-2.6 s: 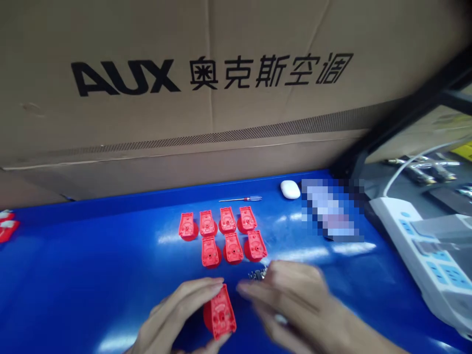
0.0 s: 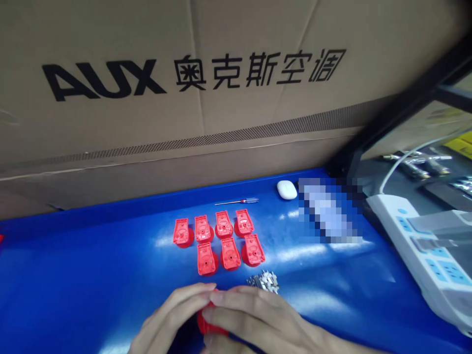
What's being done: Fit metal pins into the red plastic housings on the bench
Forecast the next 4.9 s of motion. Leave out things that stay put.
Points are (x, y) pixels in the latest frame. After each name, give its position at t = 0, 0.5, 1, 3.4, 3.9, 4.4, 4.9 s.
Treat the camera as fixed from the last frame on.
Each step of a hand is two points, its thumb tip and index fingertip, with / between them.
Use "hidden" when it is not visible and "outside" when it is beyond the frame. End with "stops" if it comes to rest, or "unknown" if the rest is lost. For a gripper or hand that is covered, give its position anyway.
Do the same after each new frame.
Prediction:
red plastic housing: (210, 320) (212, 325) (215, 326) (218, 323) (216, 314) (214, 310) (212, 314)
left hand: (211, 336)/(209, 299) (213, 336)/(211, 299) (213, 335)/(211, 300) (211, 333)/(218, 298) (209, 329)/(215, 290) (208, 320)/(216, 286) (205, 322)/(217, 292)

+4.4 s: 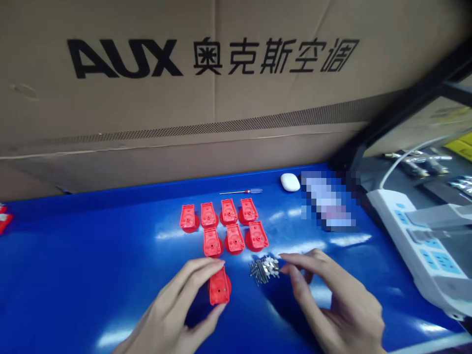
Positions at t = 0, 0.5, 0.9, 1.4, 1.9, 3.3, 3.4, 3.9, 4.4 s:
red plastic housing: (219, 286) (217, 289) (199, 276) (213, 296) (218, 303) (239, 283) stops
red plastic housing: (189, 217) (189, 217) (189, 217) (189, 217) (181, 228) (213, 286) stops
left hand: (212, 296)/(221, 265) (210, 297)/(222, 270) (194, 286)/(198, 257) (202, 298)/(208, 267) (186, 238)/(185, 215) (212, 295)/(219, 264) (212, 294)/(218, 265) stops
right hand: (294, 274)/(286, 261) (260, 292)/(246, 280) (265, 288)/(251, 274) (247, 296)/(230, 286) (224, 311)/(216, 282) (245, 297)/(234, 265) (245, 297)/(234, 263) (246, 298)/(236, 264) (245, 295)/(234, 261)

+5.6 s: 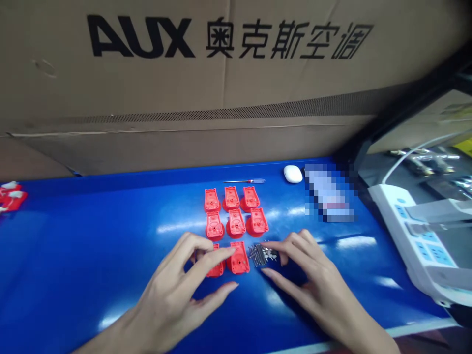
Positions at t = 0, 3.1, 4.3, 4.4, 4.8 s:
metal pin: hidden (268, 282) (260, 276) (259, 276) (265, 267)
left hand: (225, 276)/(233, 252) (200, 266)/(213, 267) (237, 268)/(238, 245) (237, 267)/(237, 245) (240, 267)/(237, 235)
right hand: (269, 270)/(262, 248) (270, 287)/(270, 283) (273, 283)/(266, 283) (272, 284)/(266, 284) (270, 273)/(264, 268)

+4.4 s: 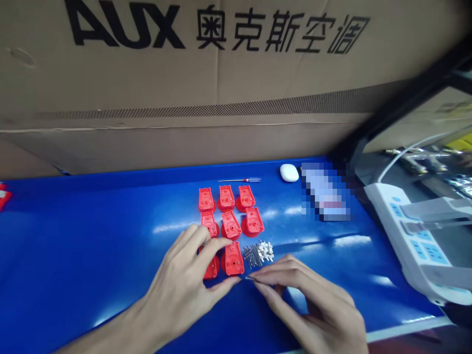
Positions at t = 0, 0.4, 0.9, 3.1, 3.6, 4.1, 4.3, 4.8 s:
red plastic housing: (233, 260) (233, 260) (233, 260) (223, 272) (223, 275) (224, 276) (223, 278) (225, 280)
metal pin: (252, 278) (258, 269) (250, 259) hidden hidden (237, 280) (237, 280) (238, 284)
left hand: (230, 268)/(231, 246) (234, 269)/(231, 236) (231, 270)/(232, 233) (215, 269)/(218, 272) (216, 272)/(219, 276) (216, 272)/(218, 282) (217, 274)/(219, 284) (219, 277)/(220, 284)
right hand: (265, 286)/(259, 287) (263, 275)/(257, 270) (251, 258)/(243, 257) unknown

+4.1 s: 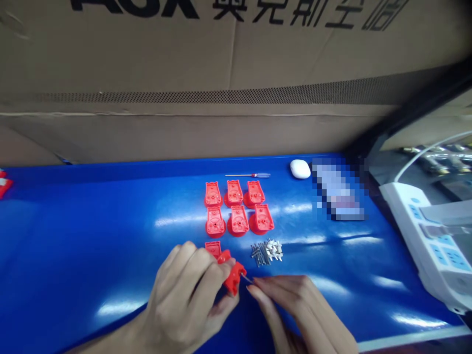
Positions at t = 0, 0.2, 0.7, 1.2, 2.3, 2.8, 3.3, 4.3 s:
red plastic housing: (232, 274) (232, 277) (234, 279) (235, 279) (251, 295) (250, 280) (246, 259) (240, 255)
metal pin: (247, 279) (248, 279) (249, 284) (250, 284) (277, 310) (269, 296) (253, 270) (249, 259)
left hand: (224, 270)/(227, 280) (225, 272)/(228, 283) (227, 275)/(229, 283) (226, 275)/(228, 284) (258, 316)/(252, 295) (244, 292)/(261, 282) (194, 247)/(221, 236) (199, 254)/(201, 229)
right hand: (265, 286)/(260, 291) (261, 284)/(258, 290) (260, 283)/(263, 303) (262, 283)/(263, 301) (265, 324)/(257, 274) (262, 299)/(261, 258) (258, 279)/(252, 241) (257, 274)/(245, 243)

